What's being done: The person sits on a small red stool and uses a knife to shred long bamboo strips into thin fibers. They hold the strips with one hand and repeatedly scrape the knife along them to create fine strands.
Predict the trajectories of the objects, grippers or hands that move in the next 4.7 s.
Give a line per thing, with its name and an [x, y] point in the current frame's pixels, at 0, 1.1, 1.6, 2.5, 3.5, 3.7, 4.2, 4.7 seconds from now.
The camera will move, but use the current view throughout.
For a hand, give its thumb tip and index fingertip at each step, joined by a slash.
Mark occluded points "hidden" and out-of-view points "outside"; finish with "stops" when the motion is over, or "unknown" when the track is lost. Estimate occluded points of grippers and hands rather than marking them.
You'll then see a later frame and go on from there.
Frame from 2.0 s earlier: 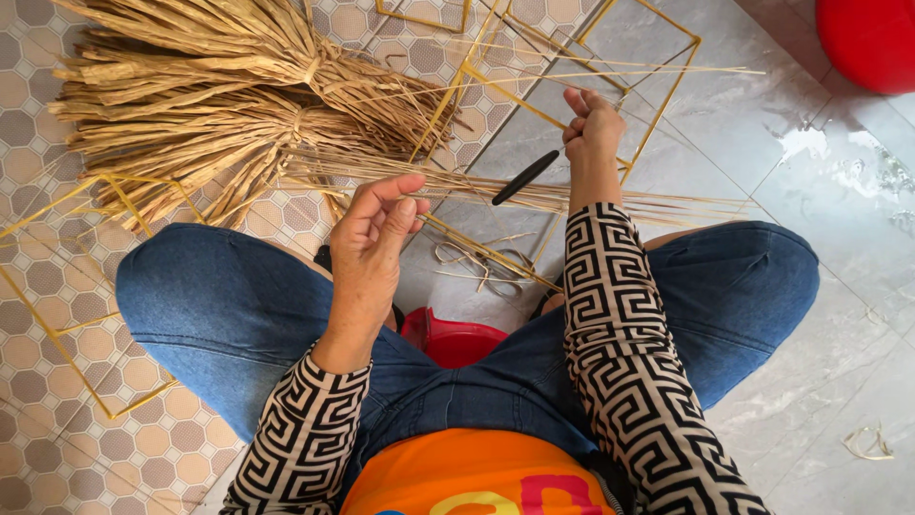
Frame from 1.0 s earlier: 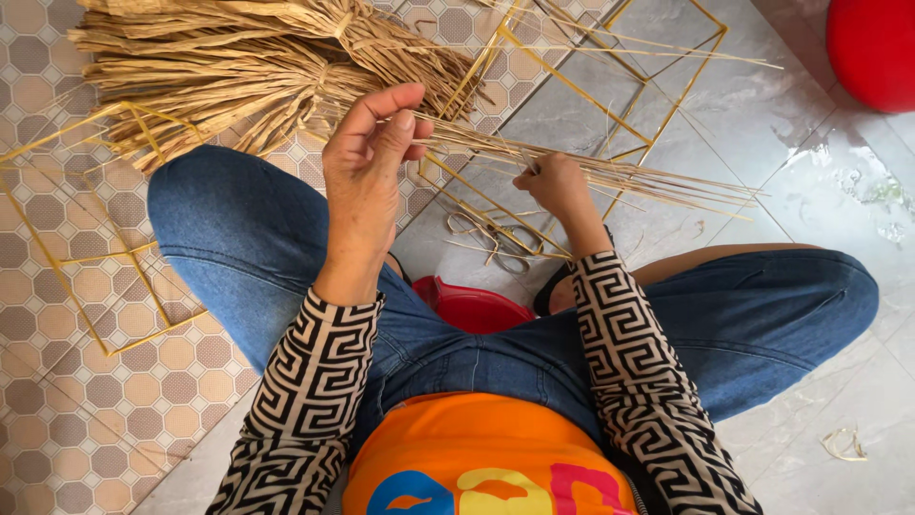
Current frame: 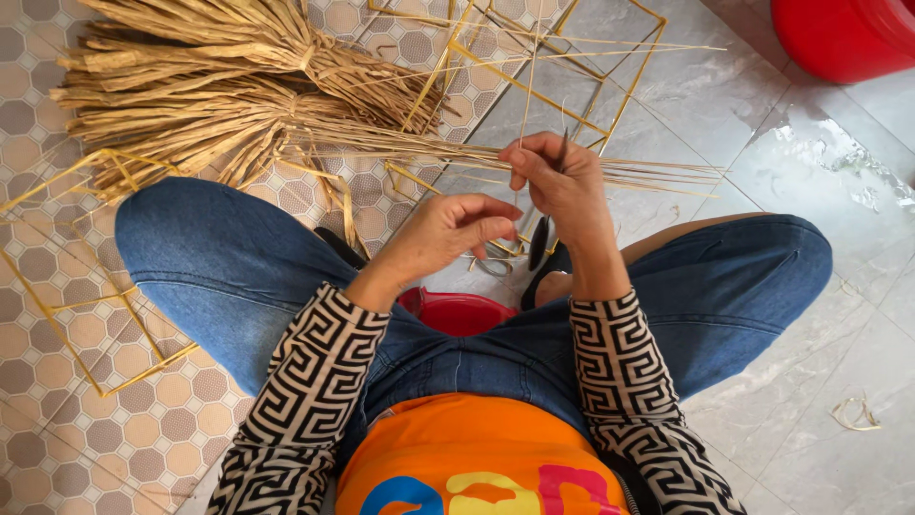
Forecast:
black-handled knife: [549, 205] [528, 253] [557, 221] [676, 200] [607, 201] [603, 202] [602, 203] [677, 192]
thin bamboo strip: [523, 129] [455, 215] [568, 132] [567, 166] [611, 118] [613, 112] [552, 150] [557, 147]
left hand: [502, 220]/[511, 217] [458, 188]/[471, 189] [460, 210]/[472, 213] [419, 247]/[431, 246] [435, 236]/[449, 224] [435, 219]/[443, 205] [451, 211]/[461, 210] [414, 205]/[424, 206]
right hand: [517, 153]/[510, 156] [513, 215]/[506, 177] [524, 175]/[522, 140] [695, 109]/[685, 88] [589, 149]/[583, 115] [582, 152]/[577, 118] [587, 150]/[571, 130] [695, 111]/[679, 85]

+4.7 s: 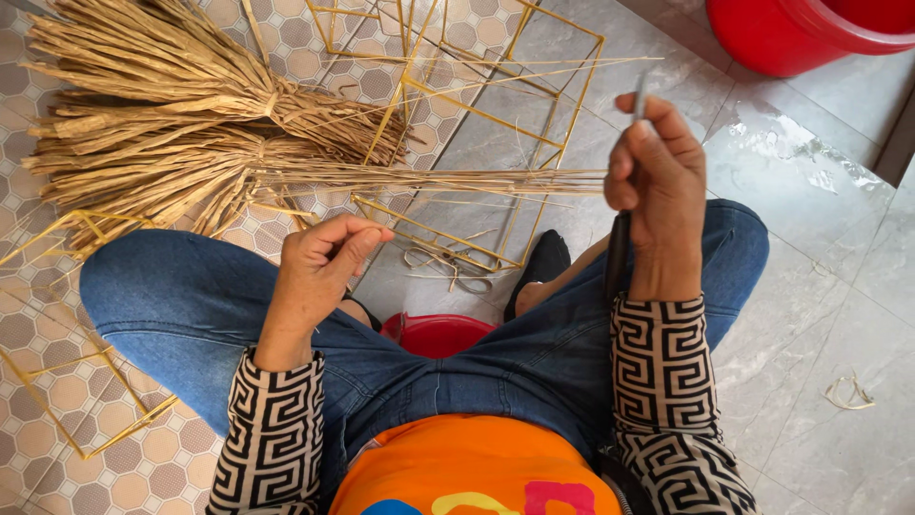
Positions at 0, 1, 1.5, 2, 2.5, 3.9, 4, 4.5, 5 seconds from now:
black-handled knife: [625, 200] [580, 216] [581, 207] [592, 201] [600, 201] [651, 167] [648, 169] [654, 173] [650, 185]
thin bamboo strip: [508, 169] [488, 182] [496, 188] [501, 189] [512, 184] [540, 63] [544, 62] hidden hidden
left hand: [379, 236]/[390, 236] [397, 241]/[403, 242] [402, 247]/[408, 245] [413, 249]/[419, 247] [420, 254]/[424, 250] [458, 62]/[465, 66] [464, 57]/[471, 60] [515, 137]/[511, 136] [496, 166]/[491, 166]
right hand: [629, 125]/[612, 102] [562, 156]/[547, 129] [568, 147]/[555, 133] [582, 141]/[573, 130] [592, 139]/[583, 130] [669, 107]/[649, 101] [664, 109]/[644, 103] [671, 112]/[650, 113] [668, 117]/[647, 112]

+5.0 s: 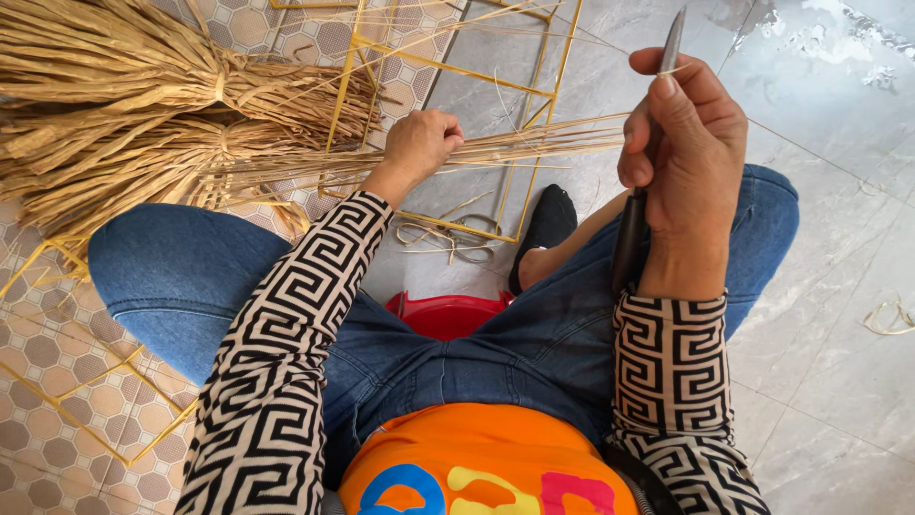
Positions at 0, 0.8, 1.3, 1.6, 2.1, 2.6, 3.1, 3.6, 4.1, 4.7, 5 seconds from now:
black-handled knife: [646, 160] [648, 165] [626, 160] [552, 181] [557, 168] [567, 153] [487, 191] [472, 278] [449, 342] [432, 343] [430, 345]
long bamboo strip: [465, 140] [394, 99] [249, 108] [126, 116] [213, 158] [320, 186] [402, 181] [360, 268] [382, 287] [368, 284] [369, 287]
left hand: [474, 133]/[470, 133] [404, 91]/[398, 87] outside outside [83, 166]/[93, 168] [183, 189]/[232, 216] [408, 203]/[390, 147] [387, 259]/[369, 220] [383, 291]/[367, 263] [378, 291]/[334, 263] [376, 291]/[333, 263]
right hand: [666, 73]/[640, 65] [674, 74]/[650, 65] [645, 68]/[623, 67] [546, 100]/[518, 71] [566, 108]/[538, 88] [577, 81]/[555, 79] [441, 173]/[429, 154] [463, 226]/[434, 230] [474, 333]/[429, 226] [460, 325]/[420, 235] [459, 328]/[416, 245]

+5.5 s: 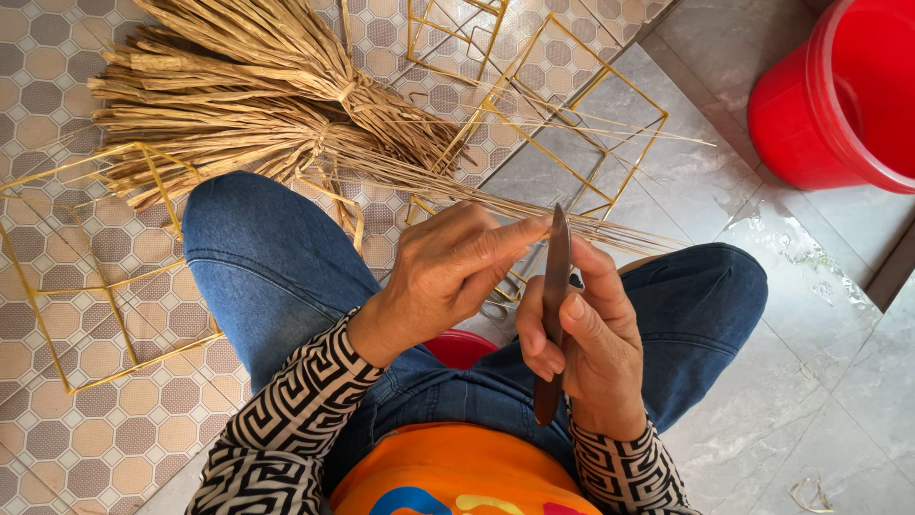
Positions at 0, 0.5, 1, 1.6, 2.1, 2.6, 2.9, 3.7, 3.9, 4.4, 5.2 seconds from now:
black-handled knife: [552, 312] [550, 309] [552, 301] [557, 294] [555, 285] [580, 283] [532, 285] [537, 268] [543, 273] [529, 259] [549, 257]
long bamboo strip: [529, 243] [523, 240] [528, 228] [528, 218] [528, 229] [545, 224] [518, 221] [580, 182] [592, 159] [592, 145] [588, 162]
left hand: [524, 252]/[542, 212] [514, 242]/[536, 210] [516, 229]/[541, 196] [519, 229]/[542, 192] [527, 237]/[541, 208] [519, 237]/[539, 216] [515, 234]/[534, 207] [546, 207]/[549, 172] [584, 179]/[578, 160] [550, 165]/[553, 131] [546, 180]/[539, 174]
right hand: [581, 302]/[570, 235] [575, 294]/[561, 233] [580, 275]/[565, 217] [582, 261]/[568, 208] [582, 248]/[570, 212] [611, 247]/[601, 216] [546, 239]/[530, 215] [556, 221]/[540, 200] [551, 215]/[532, 195] [538, 215]/[527, 200] [563, 211]/[548, 191]

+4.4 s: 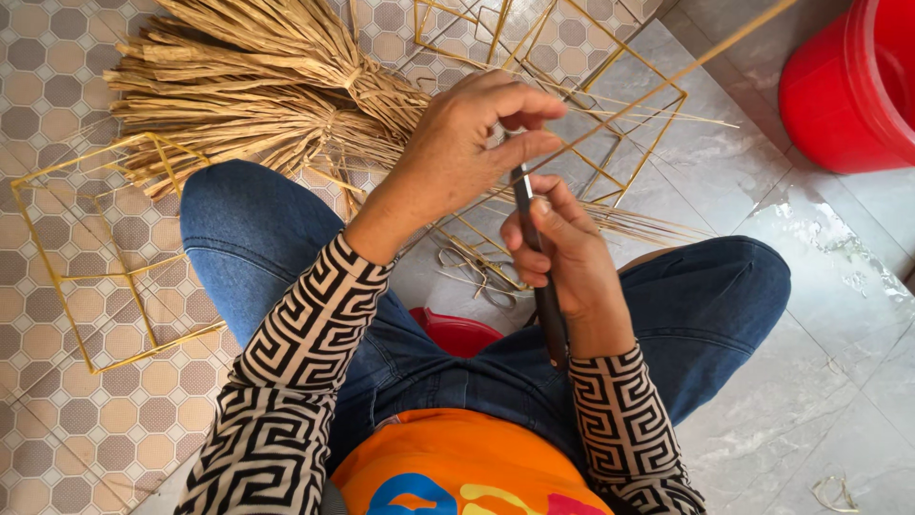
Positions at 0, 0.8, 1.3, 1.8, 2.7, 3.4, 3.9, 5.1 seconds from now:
black-handled knife: [535, 246] [555, 244] [549, 244] [572, 243] [594, 229] [588, 218] [579, 259] [578, 258]
long bamboo strip: [600, 126] [596, 144] [592, 133] [638, 144] [657, 209] [586, 162] [522, 168] [575, 189]
left hand: [555, 148]/[558, 111] [551, 163]/[544, 157] [541, 167]/[536, 160] [535, 169]/[536, 149] [554, 196]/[543, 197] [548, 208]/[534, 205] [509, 165]/[516, 165] [533, 219]/[541, 220]
right hand: [544, 200]/[533, 185] [570, 196]/[555, 176] [559, 197]/[546, 179] [595, 198]/[584, 178] [621, 209]/[619, 169] [562, 202]/[609, 158] [561, 244]/[559, 199] [555, 233]/[575, 171]

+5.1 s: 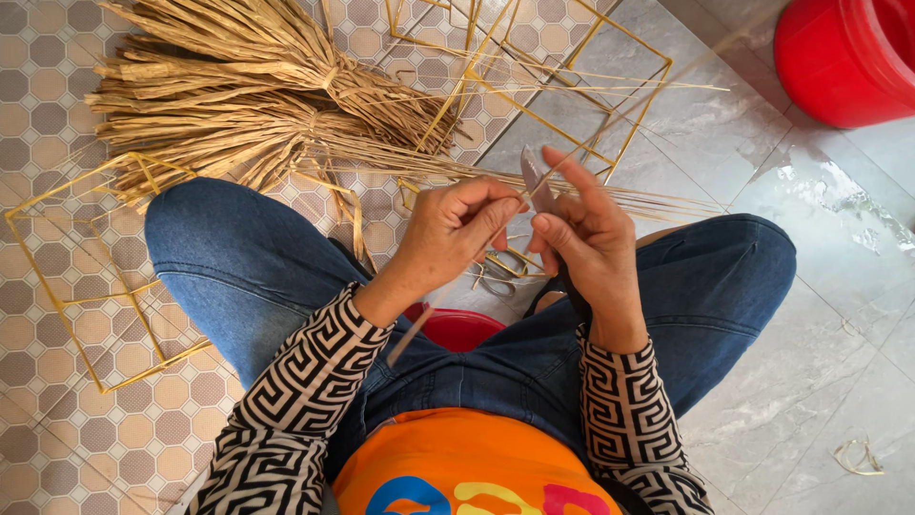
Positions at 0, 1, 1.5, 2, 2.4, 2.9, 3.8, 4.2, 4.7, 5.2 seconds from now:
black-handled knife: [559, 240] [548, 253] [545, 255] [537, 258] [540, 257] [546, 257] [578, 239] [556, 245] [612, 232] [643, 231]
long bamboo strip: [550, 172] [551, 194] [552, 201] [541, 204] [542, 202] [551, 200] [583, 196] [560, 195] [582, 196] [566, 216]
left hand: [511, 206]/[520, 205] [512, 234]/[527, 195] [508, 248]/[528, 211] [506, 232]/[521, 212] [511, 229]/[523, 215] [505, 233]/[521, 217] [509, 237]/[529, 217] [509, 224]/[521, 212] [458, 251]/[472, 237] [398, 280]/[417, 263]
right hand: [535, 218]/[550, 153] [531, 229]/[549, 179] [538, 226]/[544, 204] [521, 231]/[531, 199] [525, 229]/[534, 199] [534, 229]/[544, 200] [572, 208]/[587, 194] [546, 214]/[555, 187] [614, 193]/[626, 179] [650, 192]/[659, 178]

